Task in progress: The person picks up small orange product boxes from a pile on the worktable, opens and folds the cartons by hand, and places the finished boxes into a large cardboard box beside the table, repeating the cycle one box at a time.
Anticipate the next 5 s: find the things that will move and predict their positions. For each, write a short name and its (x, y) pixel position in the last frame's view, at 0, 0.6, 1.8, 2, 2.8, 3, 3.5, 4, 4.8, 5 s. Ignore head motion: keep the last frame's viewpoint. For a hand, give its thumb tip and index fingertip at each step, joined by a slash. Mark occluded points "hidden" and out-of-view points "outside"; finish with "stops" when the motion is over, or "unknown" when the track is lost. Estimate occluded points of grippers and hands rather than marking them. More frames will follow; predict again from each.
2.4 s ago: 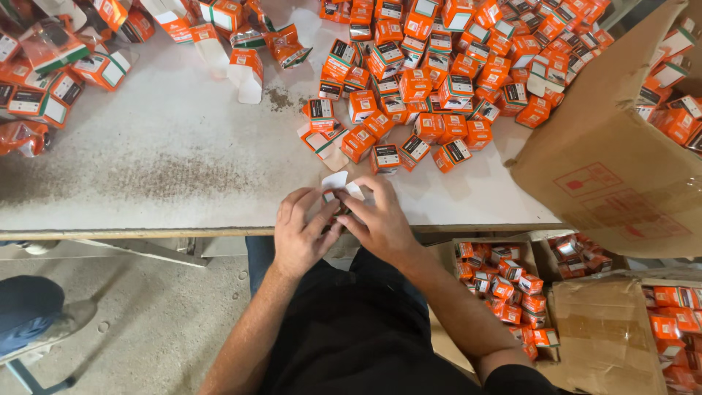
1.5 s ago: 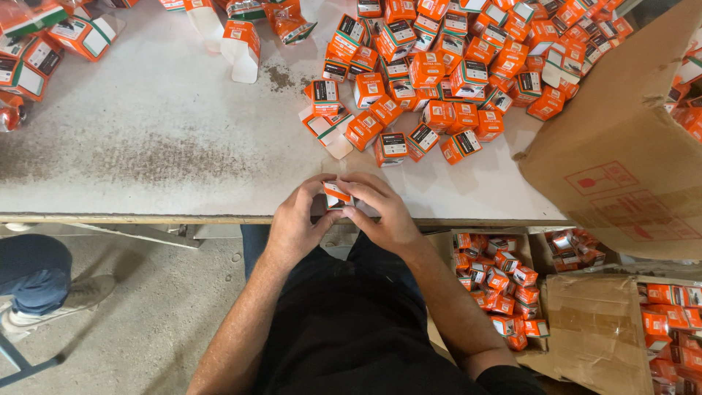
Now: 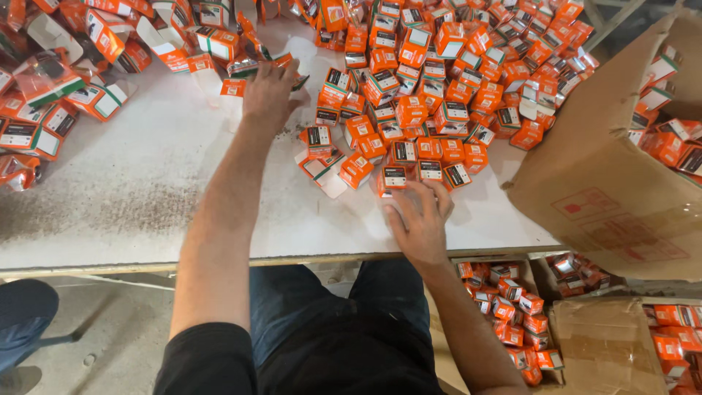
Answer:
small orange carton: (234, 90) (234, 90) (339, 221) (339, 218) (338, 222) (335, 216) (339, 219) (345, 213) (347, 222) (347, 224)
orange plastic packet: (287, 70) (321, 230) hidden hidden (341, 210) (340, 214) (342, 219) hidden hidden hidden
left hand: (298, 99)/(295, 69) (329, 241)/(339, 203) (330, 226)/(318, 229) (342, 238)/(320, 225) (339, 243)/(329, 199) (336, 241)/(329, 201) (342, 239)/(335, 211) (338, 241)/(337, 214) (342, 240)/(337, 224) (343, 243)/(329, 224)
right hand: (390, 212)/(395, 197) (322, 255)/(313, 230) (357, 225)/(354, 215) (359, 218)/(357, 210) (330, 228)/(344, 198) (344, 243)/(334, 212) (344, 223)/(345, 206) (346, 239)/(347, 213) (355, 234)/(347, 212) (352, 235)/(346, 214)

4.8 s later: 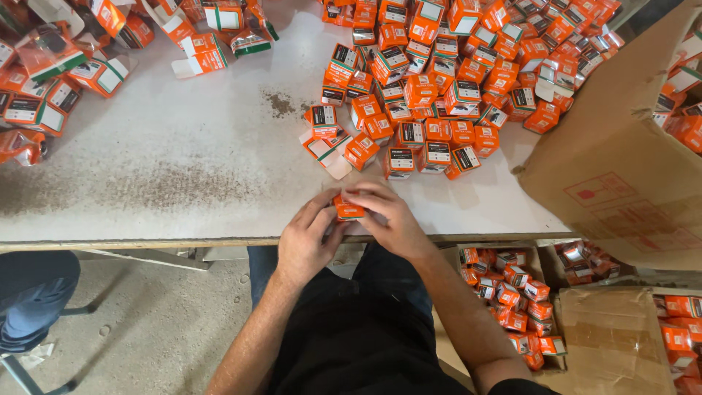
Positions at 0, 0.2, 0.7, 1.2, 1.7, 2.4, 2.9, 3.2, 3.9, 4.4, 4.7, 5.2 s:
small orange carton: (349, 207) (349, 210) (349, 208) (387, 147) stops
small orange carton: (204, 55) (204, 55) (204, 55) (204, 55) (204, 55) (204, 55) (254, 81) (352, 203) (351, 192) (355, 198) (346, 210) (352, 202)
orange plastic packet: (250, 43) (250, 43) (250, 43) (263, 28) (293, 99) (335, 202) (361, 207) (380, 211) (376, 202) (415, 208) (350, 191) (354, 203)
left hand: (343, 226)/(338, 209) (344, 228)/(330, 209) (341, 230)/(342, 218) (278, 43)/(271, 0) (259, 75)/(260, 58) (244, 87)/(223, 69) (243, 95)/(249, 81) (326, 221)/(334, 212) (353, 216)/(335, 198) (348, 219)/(346, 183) (348, 226)/(339, 184) (350, 226)/(343, 194)
right hand: (357, 219)/(348, 197) (353, 221)/(348, 200) (356, 232)/(350, 212) (380, 186)/(383, 159) (386, 195)/(387, 174) (330, 209)/(333, 188) (365, 196)/(354, 180) (354, 204)/(365, 174) (360, 195)/(360, 171) (391, 214)/(403, 179) (346, 210)/(358, 186) (354, 204)/(357, 190)

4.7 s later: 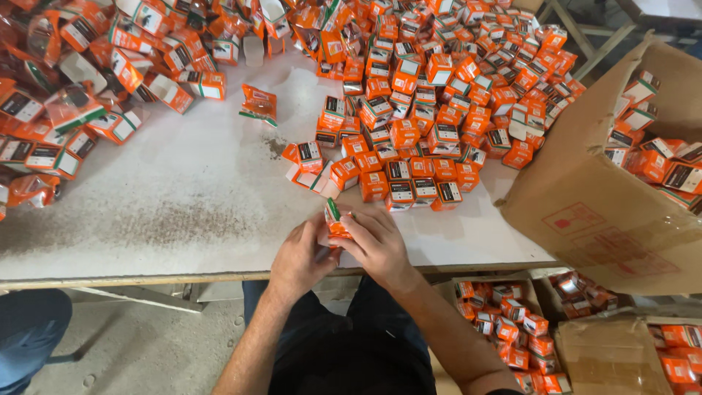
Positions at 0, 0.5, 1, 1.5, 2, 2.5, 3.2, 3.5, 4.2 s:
small orange carton: (333, 239) (340, 232) (344, 228) (343, 236) (345, 244) (342, 243) (362, 197) stops
orange plastic packet: (259, 105) (259, 105) (259, 105) (259, 105) (259, 105) (259, 105) (243, 121) (290, 240) (354, 237)
left hand: (337, 256)/(329, 216) (338, 256)/(332, 226) (339, 257)/(340, 234) (342, 259)/(332, 244) (342, 261)/(326, 234) (337, 265)/(338, 253) (247, 128)/(241, 126) (291, 220)/(295, 219) (185, 102)/(192, 86)
right hand: (334, 240)/(344, 217) (342, 235)/(344, 221) (341, 251)/(344, 225) (350, 247)/(351, 230) (350, 253)/(344, 234) (352, 261)/(346, 246) (364, 231)/(364, 216) (292, 247)/(285, 223) (346, 230)/(344, 216)

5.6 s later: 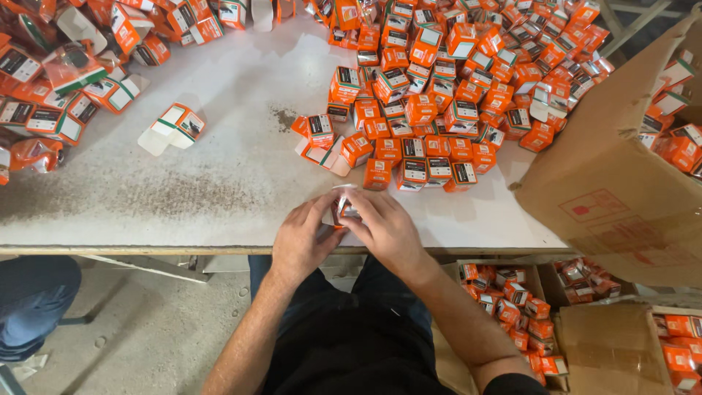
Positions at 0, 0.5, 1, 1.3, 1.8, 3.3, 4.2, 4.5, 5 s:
small orange carton: (343, 208) (345, 214) (347, 214) (344, 216) (347, 211) (354, 221) (411, 128) stops
small orange carton: (177, 125) (177, 125) (177, 125) (177, 125) (177, 125) (177, 125) (277, 171) (324, 205) (322, 203)
orange plastic packet: (344, 205) (344, 218) (343, 219) (341, 219) hidden hidden hidden hidden hidden
orange plastic packet: (73, 68) (73, 68) (73, 68) (73, 68) (73, 68) (73, 68) (73, 68) (73, 68) (35, 26)
left hand: (343, 232)/(333, 191) (342, 236)/(339, 204) (347, 238)/(343, 207) (347, 242)/(339, 210) (342, 240)/(341, 215) (348, 240)/(337, 216) (274, 189)/(275, 154) (253, 137)/(240, 102) (61, 47)/(64, 12)
right hand: (347, 223)/(352, 192) (359, 229)/(348, 208) (359, 224)/(351, 214) (350, 233)/(348, 212) (348, 233)/(347, 211) (355, 228)/(356, 213) (355, 223)/(366, 194) (333, 224)/(342, 181) (332, 216)/(362, 179)

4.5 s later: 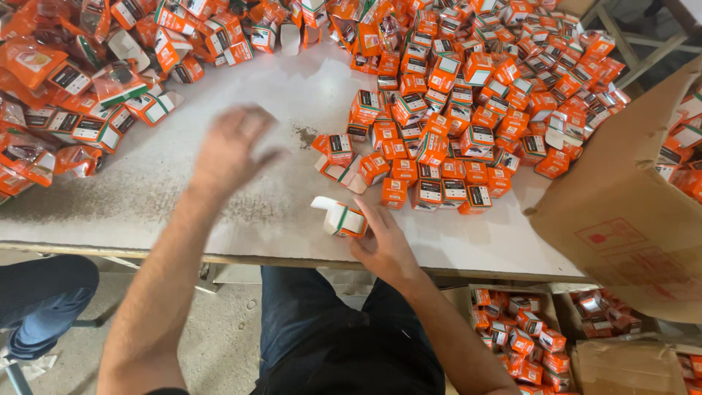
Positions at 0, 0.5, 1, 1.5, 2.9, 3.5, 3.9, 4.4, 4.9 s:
small orange carton: (344, 221) (342, 219) (342, 219) (330, 209) (353, 236) (359, 227) (353, 229) (353, 221) (358, 231)
orange plastic packet: (118, 83) (96, 48) (358, 264) (373, 248) (386, 247) (394, 249) (373, 226) (360, 224) (360, 236)
left hand: (279, 153)/(270, 120) (116, 67)/(122, 36) (342, 252)/(332, 232) (340, 237)/(336, 194) (331, 250)/(338, 235) (359, 252)/(353, 215) (359, 253)/(353, 206) (359, 249)/(350, 215) (360, 253)/(355, 222)
right hand: (350, 239)/(361, 198) (350, 232)/(382, 197) (355, 274)/(345, 260) (370, 246)/(372, 216) (373, 239)/(369, 226) (392, 265)/(396, 226) (373, 252)/(373, 223) (365, 234)/(361, 210) (365, 240)/(366, 224)

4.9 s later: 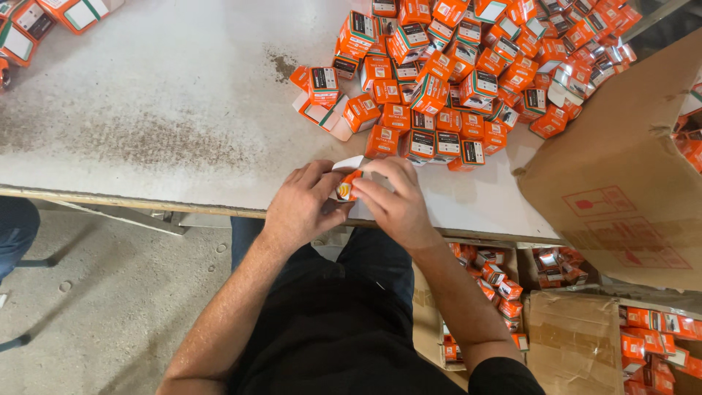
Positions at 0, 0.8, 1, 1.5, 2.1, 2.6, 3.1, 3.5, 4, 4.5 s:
small orange carton: (448, 146) (448, 146) (448, 146) (448, 146) (448, 146) (448, 146) (448, 146) (448, 144) (460, 138) (460, 138)
small orange carton: (396, 117) (396, 117) (396, 117) (396, 117) (396, 117) (396, 117) (396, 117) (399, 114) (411, 104) (411, 104)
small orange carton: (382, 143) (382, 143) (382, 143) (382, 143) (382, 143) (382, 143) (382, 143) (404, 139) (414, 132) (414, 132)
small orange carton: (429, 94) (429, 94) (429, 94) (429, 94) (429, 94) (429, 94) (429, 94) (430, 92) (445, 84) (445, 84)
small orange carton: (347, 183) (347, 179) (347, 184) (351, 190) (347, 190) (360, 194) (452, 123) hidden hidden hidden
flattened orange carton: (324, 114) (324, 114) (324, 114) (324, 114) (324, 114) (324, 114) (313, 107) (305, 101) (300, 85) (317, 119)
left hand: (346, 207)/(342, 173) (342, 202)/(341, 183) (342, 207)/(341, 187) (342, 208)/(329, 188) (340, 212)/(340, 196) (341, 222)/(349, 212) (367, 169)/(354, 68) (396, 167)/(405, 79) (387, 129)/(410, 51) outside
right hand: (353, 193)/(355, 175) (356, 198)/(354, 175) (354, 194)/(349, 179) (354, 202)/(353, 179) (351, 210)/(349, 187) (360, 213)/(350, 194) (421, 155)/(458, 113) (415, 162)/(446, 98) (432, 185)/(461, 156) (390, 207)/(398, 200)

